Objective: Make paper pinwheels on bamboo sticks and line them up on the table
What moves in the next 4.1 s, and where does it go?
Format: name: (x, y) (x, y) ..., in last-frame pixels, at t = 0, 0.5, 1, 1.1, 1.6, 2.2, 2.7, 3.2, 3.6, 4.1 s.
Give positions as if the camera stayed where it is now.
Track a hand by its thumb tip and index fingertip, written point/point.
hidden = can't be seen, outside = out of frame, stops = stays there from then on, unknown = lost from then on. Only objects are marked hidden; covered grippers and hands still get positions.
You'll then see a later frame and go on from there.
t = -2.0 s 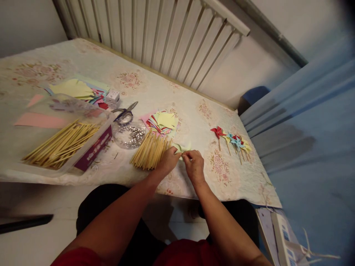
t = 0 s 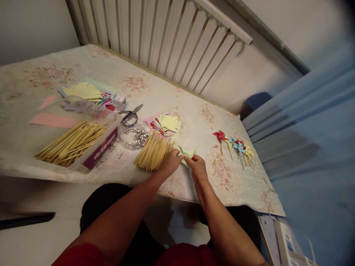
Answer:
light green paper pinwheel: (185, 154) (185, 155) (186, 155) (186, 155) (187, 156) (188, 157) (189, 159) (190, 161) (193, 163) hidden
left hand: (183, 156)/(180, 159) (183, 156)/(183, 158) (184, 157)/(184, 157) (184, 157)/(185, 157) (186, 160)/(186, 159) (187, 159)/(188, 157) (188, 162)/(190, 161) (187, 163)/(189, 164) (188, 166)/(190, 166) (185, 178)/(186, 180)
right hand: (185, 156)/(184, 157) (185, 157)/(185, 158) (185, 157)/(184, 157) (185, 157)/(184, 157) (187, 158)/(184, 156) (188, 159)/(185, 156) (187, 162)/(186, 158) (188, 163)/(187, 161) (191, 164)/(192, 162) unknown

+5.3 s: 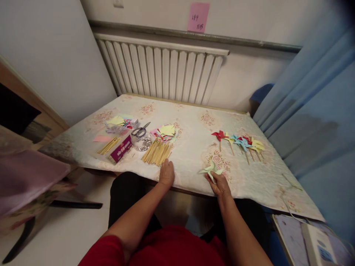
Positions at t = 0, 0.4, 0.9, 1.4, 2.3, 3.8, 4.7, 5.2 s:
bamboo stick: hidden (171, 161) (173, 165) (174, 166) hidden hidden (170, 153) (180, 161)
left hand: (169, 167)/(172, 166) (169, 165)/(171, 165) (169, 167)/(171, 166) (169, 167)/(171, 167) (142, 148)/(143, 149) (164, 161)/(165, 161) (164, 160)/(165, 159) (175, 168)/(177, 167)

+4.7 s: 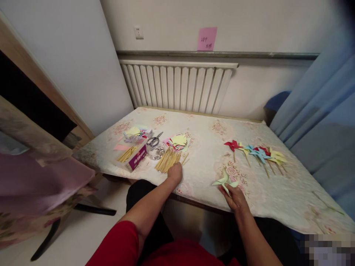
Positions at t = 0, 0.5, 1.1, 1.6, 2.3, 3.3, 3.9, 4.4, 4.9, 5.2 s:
bamboo stick: (183, 162) (193, 171) (195, 168) (195, 164) (192, 162) (194, 164) (191, 163) (191, 162) (194, 169) (192, 175)
left hand: (177, 169)/(178, 167) (188, 178)/(190, 176) (194, 179)/(193, 179) (196, 177)/(196, 177) (190, 171)/(192, 170) (195, 176)/(195, 176) (195, 176)/(195, 177) (194, 167)/(192, 165) (197, 171)/(196, 169) (196, 175)/(194, 173)

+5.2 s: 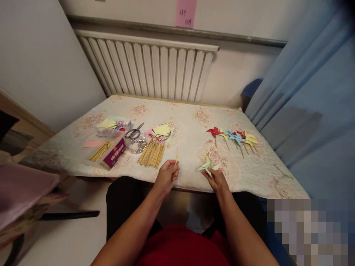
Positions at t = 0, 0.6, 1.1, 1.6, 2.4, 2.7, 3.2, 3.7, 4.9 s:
bamboo stick: (176, 166) (175, 170) (176, 169) (175, 172) (176, 172) (175, 173) (175, 176) stops

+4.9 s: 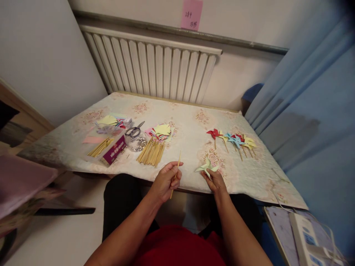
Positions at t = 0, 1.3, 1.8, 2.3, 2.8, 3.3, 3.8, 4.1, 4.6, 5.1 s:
light green paper pinwheel: (206, 167) (187, 177) stops
bamboo stick: (176, 176) (181, 180) (184, 179) stops
left hand: (180, 166)/(181, 165) (185, 176)/(185, 174) (186, 177)/(183, 185) (186, 177)/(183, 188) (186, 178)/(185, 186) (186, 178)/(185, 188) (186, 179)/(184, 184) (185, 177)/(182, 180) stops
right hand: (206, 169)/(208, 167) (192, 174)/(189, 176) (194, 175)/(191, 175) (194, 175)/(191, 174) (194, 173)/(191, 174) stops

